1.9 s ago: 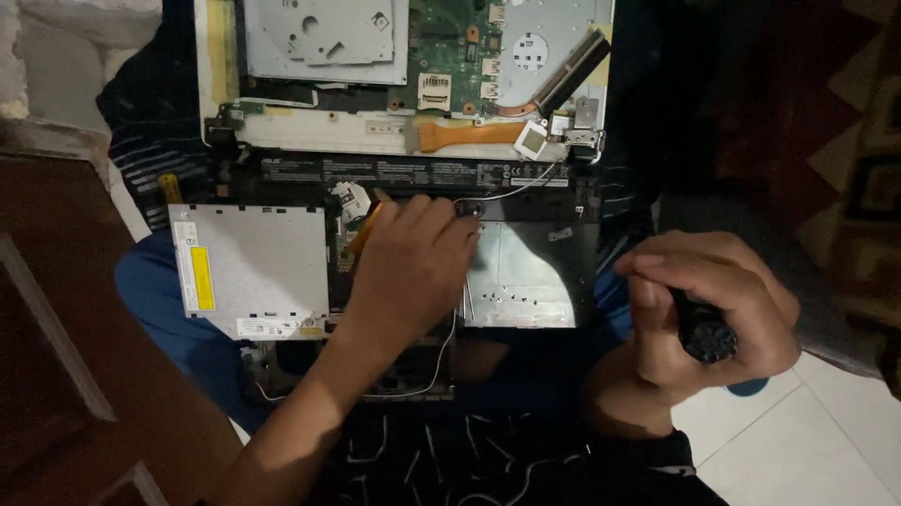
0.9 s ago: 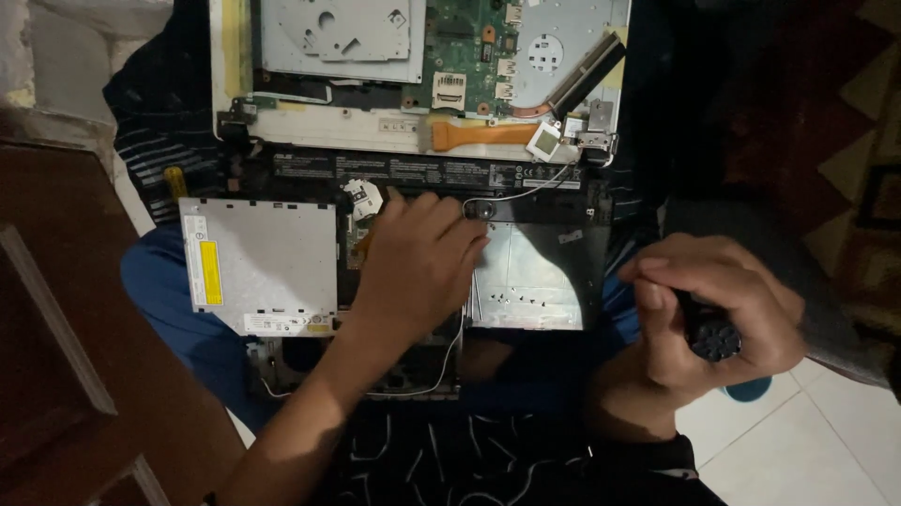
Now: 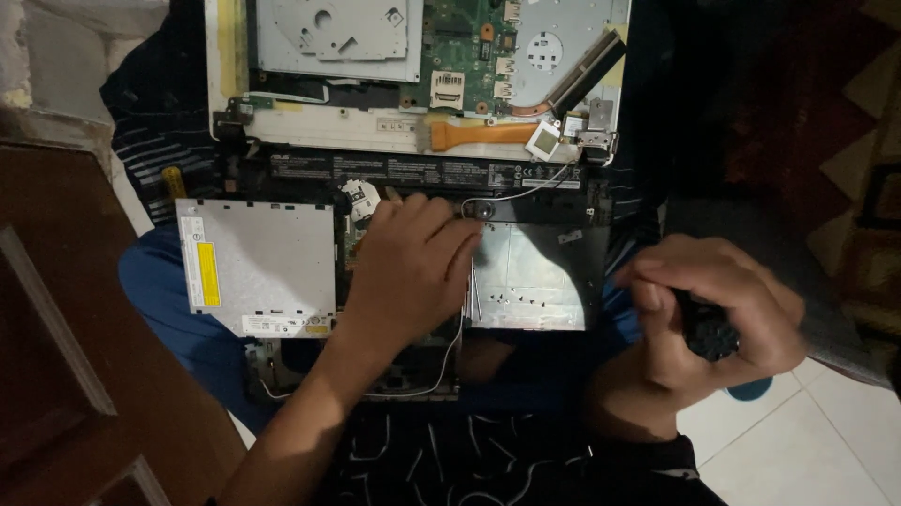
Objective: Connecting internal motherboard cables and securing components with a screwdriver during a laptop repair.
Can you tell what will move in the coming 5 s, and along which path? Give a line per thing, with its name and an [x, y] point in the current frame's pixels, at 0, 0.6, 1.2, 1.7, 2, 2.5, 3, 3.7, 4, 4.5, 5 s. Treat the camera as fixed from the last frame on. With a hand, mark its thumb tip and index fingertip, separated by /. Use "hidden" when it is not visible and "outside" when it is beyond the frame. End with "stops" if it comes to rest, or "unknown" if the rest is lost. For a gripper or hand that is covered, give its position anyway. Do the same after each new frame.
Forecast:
black and white screwdriver: [704, 329] [697, 326] [697, 322] [699, 325] [698, 325] [691, 322] [685, 322] [687, 324] stops
left hand: [474, 235]/[475, 226] [487, 243]/[480, 224] [497, 239]/[492, 225] [502, 229]/[495, 215] [498, 227]/[485, 213] [474, 231]/[463, 223] [479, 232]/[467, 219] [462, 242]/[474, 229] [457, 245]/[474, 222] [467, 257]/[476, 230] [472, 269]/[479, 232]
right hand: [632, 275]/[668, 266] [623, 278]/[654, 264] [621, 278]/[649, 263] [621, 280]/[650, 269] [623, 282]/[651, 268] [616, 280]/[643, 264] [611, 283]/[637, 266] stops

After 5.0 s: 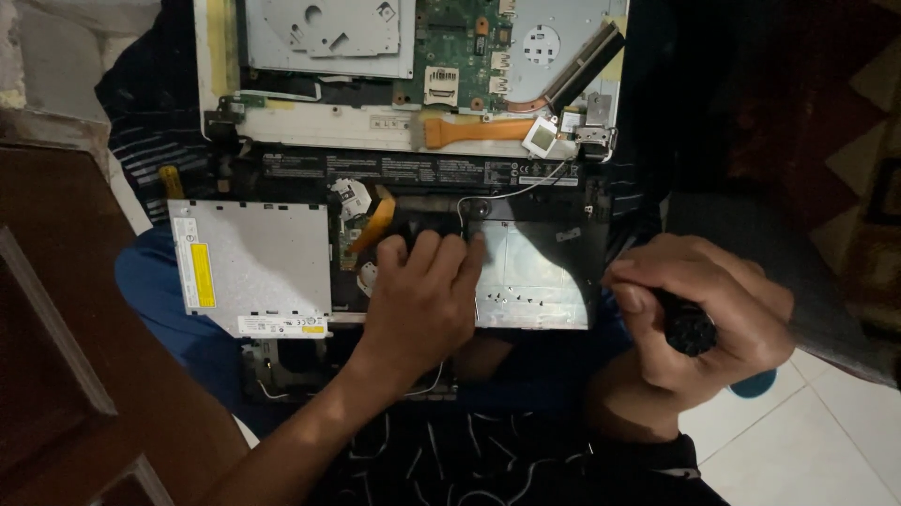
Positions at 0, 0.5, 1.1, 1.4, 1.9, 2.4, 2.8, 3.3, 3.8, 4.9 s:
black and white screwdriver: [684, 325] [773, 364] [596, 389] [664, 395] [656, 367] [661, 374] [667, 378] [667, 373] [667, 377] [654, 415]
left hand: [468, 267]/[475, 230] [384, 270]/[381, 259] [357, 266]/[354, 240] [349, 256]/[341, 234] [343, 288]/[324, 274] [427, 350]/[396, 289] [426, 345]/[395, 289] [170, 338]/[179, 336] [144, 306]/[145, 310] [171, 296]/[160, 294]
right hand: [608, 284]/[635, 266] [737, 350]/[709, 324] [549, 377]/[555, 350] [625, 373]/[639, 363] [629, 350]/[639, 352] [640, 350]/[646, 355] [645, 349]/[648, 359] [645, 347]/[646, 356] [643, 348]/[645, 358] [630, 399]/[645, 392]

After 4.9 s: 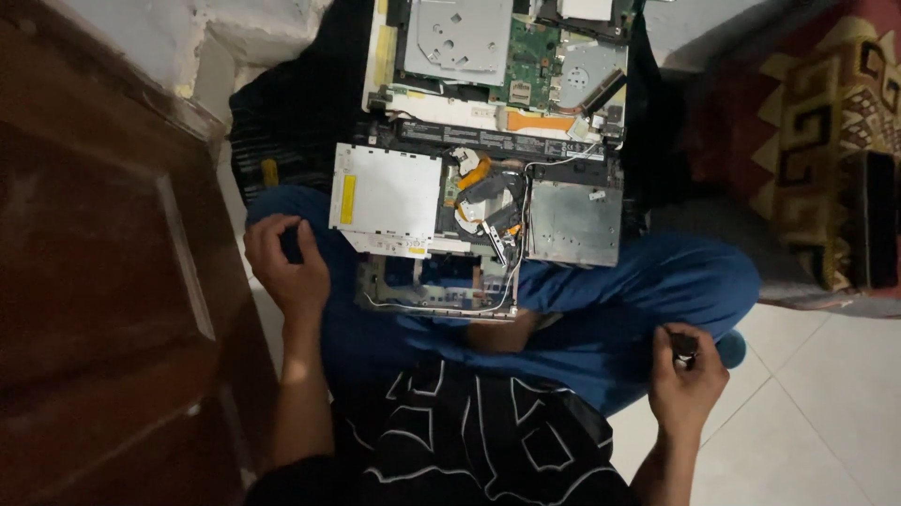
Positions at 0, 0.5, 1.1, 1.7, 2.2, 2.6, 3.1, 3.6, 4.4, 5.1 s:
black and white screwdriver: [683, 347] [722, 262] [446, 86] [446, 98] stops
left hand: [304, 227]/[298, 223] [307, 223]/[299, 219] [315, 209]/[315, 210] [313, 208]/[313, 211] [307, 227]/[303, 224] [307, 233]/[301, 230] [314, 230]/[309, 227] stops
right hand: [662, 336]/[673, 330] [698, 277]/[731, 244] [451, 103]/[436, 74] [452, 114]/[439, 90] [637, 145]/[668, 97] [862, 252]/outside [701, 210]/[729, 193] [684, 208]/[716, 200] [684, 212]/[710, 208] [679, 144]/[684, 132]

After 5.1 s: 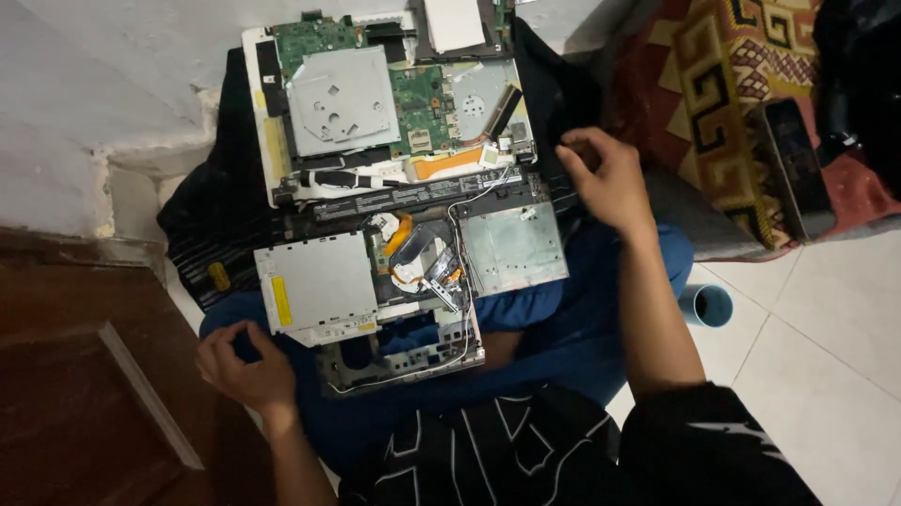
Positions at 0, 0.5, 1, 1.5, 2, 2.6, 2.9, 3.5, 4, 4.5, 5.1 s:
orange-handled brush: [445, 163] [445, 163] [427, 180] [432, 161] [548, 122] [559, 255] [423, 274] [394, 270] [397, 278] [399, 275] [425, 279]
left hand: [252, 328]/[245, 325] [239, 325]/[242, 327] [255, 338]/[250, 337] [249, 341]/[244, 341] [245, 343]/[238, 341] [366, 298]/[348, 279] [380, 281]/[362, 257] [375, 275]/[358, 244] stops
right hand: [566, 156]/[567, 143] [523, 140]/[519, 130] [445, 176]/[446, 173] [437, 164]/[433, 153] [557, 144]/[562, 125] [581, 259]/[594, 251] [454, 290]/[468, 281] [411, 301]/[416, 292] [412, 303]/[417, 296] [416, 309]/[417, 299] [450, 301]/[458, 293]

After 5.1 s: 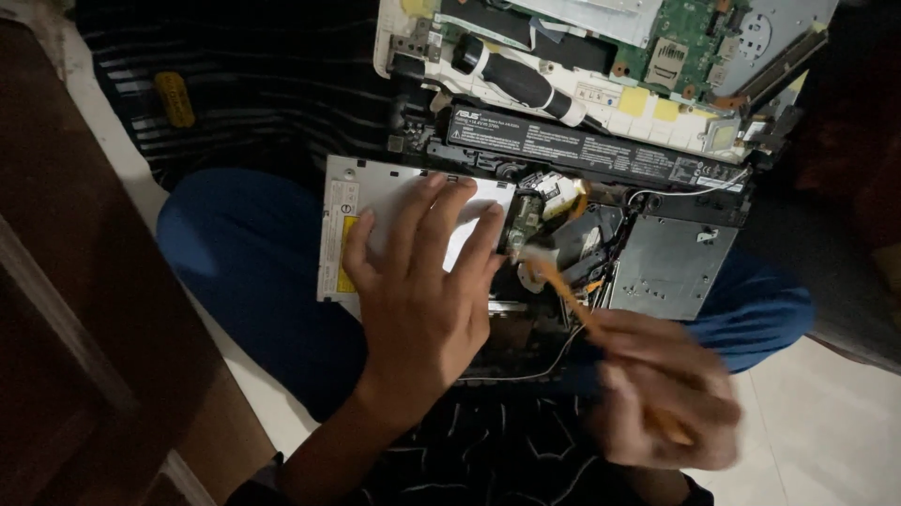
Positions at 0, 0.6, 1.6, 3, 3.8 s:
orange-handled brush: [591, 326] [779, 375] [697, 331] [744, 282] [742, 115]
small metal part with orange ribbon cable: [559, 194] [538, 205] [527, 253] [530, 242] [512, 185]
left hand: [494, 253]/[497, 209] [521, 221]/[513, 177] [550, 296]/[566, 288] [542, 251]/[540, 255] [501, 183]/[485, 156]
right hand: [604, 363]/[632, 371] [835, 395]/[865, 413] [741, 347]/[780, 355] [791, 286]/[834, 297] [811, 102]/[884, 93]

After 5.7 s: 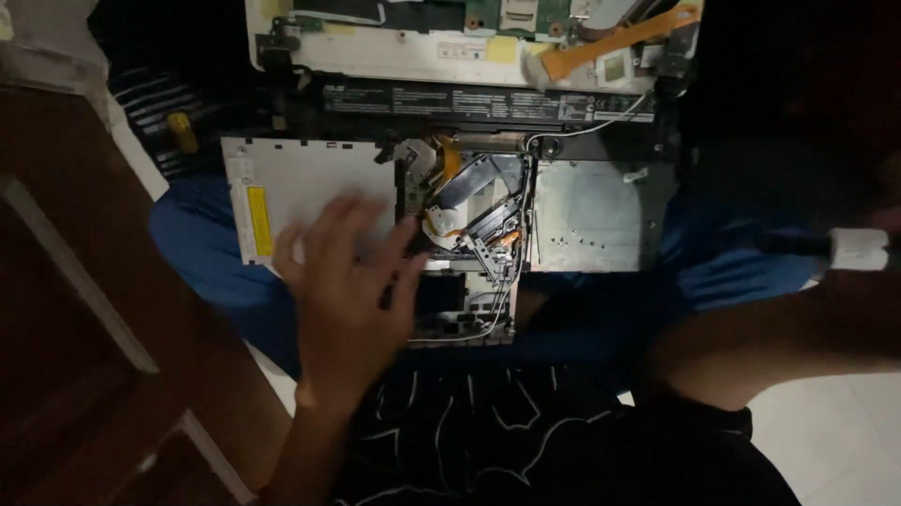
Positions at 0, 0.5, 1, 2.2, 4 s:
black and white screwdriver: hidden [817, 226] [778, 205] [705, 190] hidden
left hand: [420, 259]/[411, 224] [447, 252]/[452, 225] [475, 257]/[473, 229] [485, 268]/[477, 245] [419, 113]/[408, 82]

